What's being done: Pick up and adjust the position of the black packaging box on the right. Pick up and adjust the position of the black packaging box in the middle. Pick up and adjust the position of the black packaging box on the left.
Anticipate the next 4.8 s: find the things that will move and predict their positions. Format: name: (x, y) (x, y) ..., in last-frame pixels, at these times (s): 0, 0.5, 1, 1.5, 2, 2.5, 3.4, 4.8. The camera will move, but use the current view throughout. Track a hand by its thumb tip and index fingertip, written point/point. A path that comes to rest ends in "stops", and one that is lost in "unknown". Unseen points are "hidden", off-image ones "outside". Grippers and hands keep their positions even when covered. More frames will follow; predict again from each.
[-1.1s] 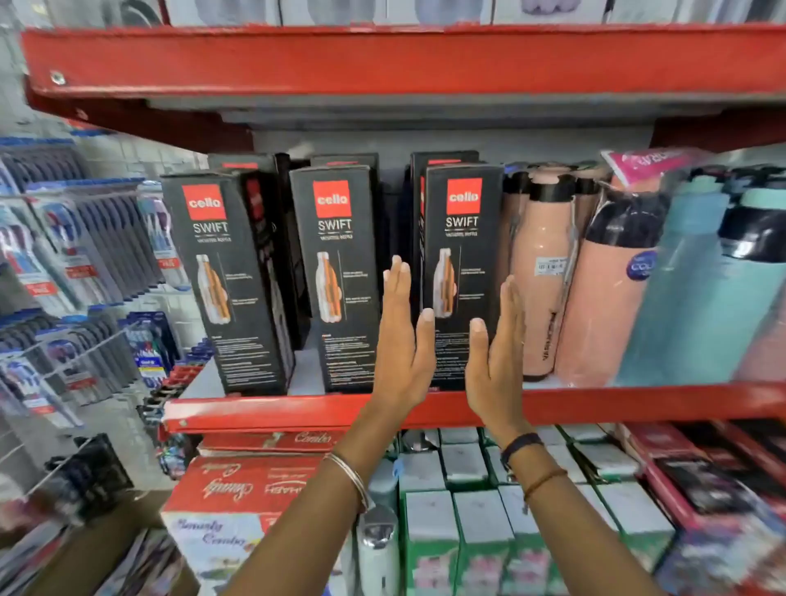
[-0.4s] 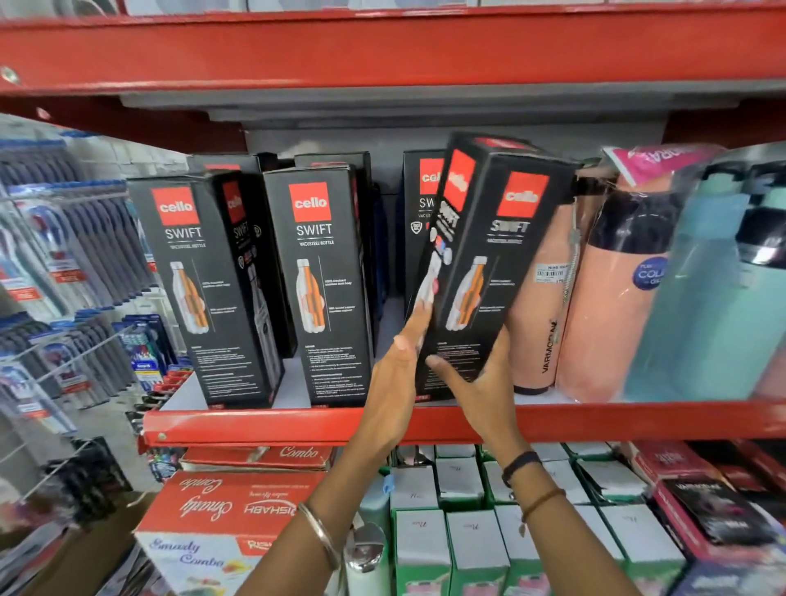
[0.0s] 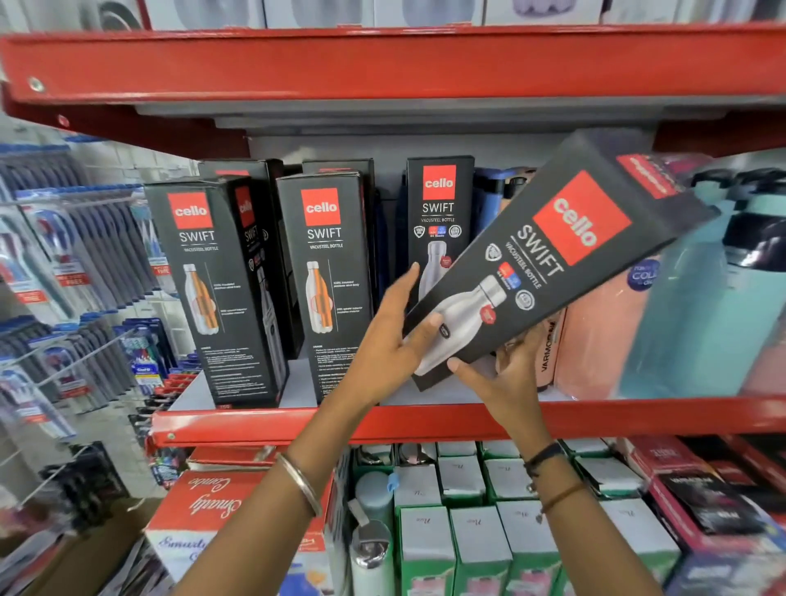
black Cello Swift bottle box: (547, 258) (460, 276) (456, 287) stops
black Cello Swift bottle box: (329, 286) (329, 286) (329, 286) (329, 286) (353, 273) (359, 249) (347, 284) (320, 291)
black Cello Swift bottle box: (221, 292) (221, 292) (221, 292) (221, 292) (221, 292) (221, 292) (221, 292) (223, 271)
left hand: (439, 314)/(423, 269) (432, 320)/(421, 280) (423, 337)/(415, 292) (315, 338)/(286, 308) (289, 333)/(303, 302) (303, 305)/(309, 268) (313, 318)/(310, 283) (136, 350)/(193, 312)
right hand: (446, 360)/(507, 299) (460, 340)/(480, 291) (462, 345)/(484, 308) (343, 354)/(379, 312) (313, 356)/(369, 308) (321, 354)/(378, 286) (348, 335)/(369, 297) (169, 370)/(276, 309)

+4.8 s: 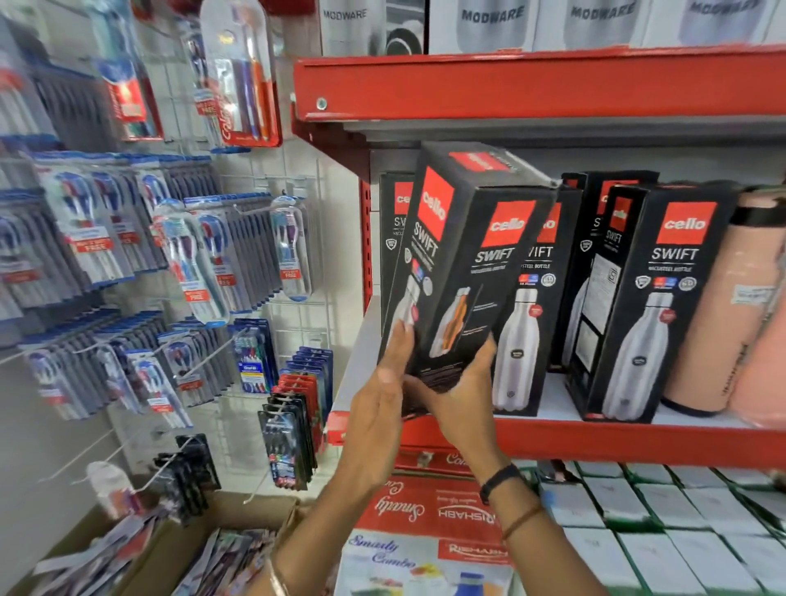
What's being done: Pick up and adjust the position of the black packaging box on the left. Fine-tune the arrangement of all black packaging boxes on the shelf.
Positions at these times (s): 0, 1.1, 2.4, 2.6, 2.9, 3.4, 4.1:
black Cello Swift bottle box: (457, 280) (410, 299) stops
left hand: (403, 353)/(415, 318) (390, 328)/(382, 297) (479, 368)/(478, 329) (477, 343)/(475, 317) (481, 342)/(502, 318) (530, 370)/(517, 328) (653, 352)/(637, 323)
right hand: (395, 373)/(468, 318) (417, 352)/(439, 308) (580, 359)/(565, 329) (585, 350)/(559, 335) (589, 360)/(548, 346) (641, 373)/(595, 353) (714, 367)/(676, 345)

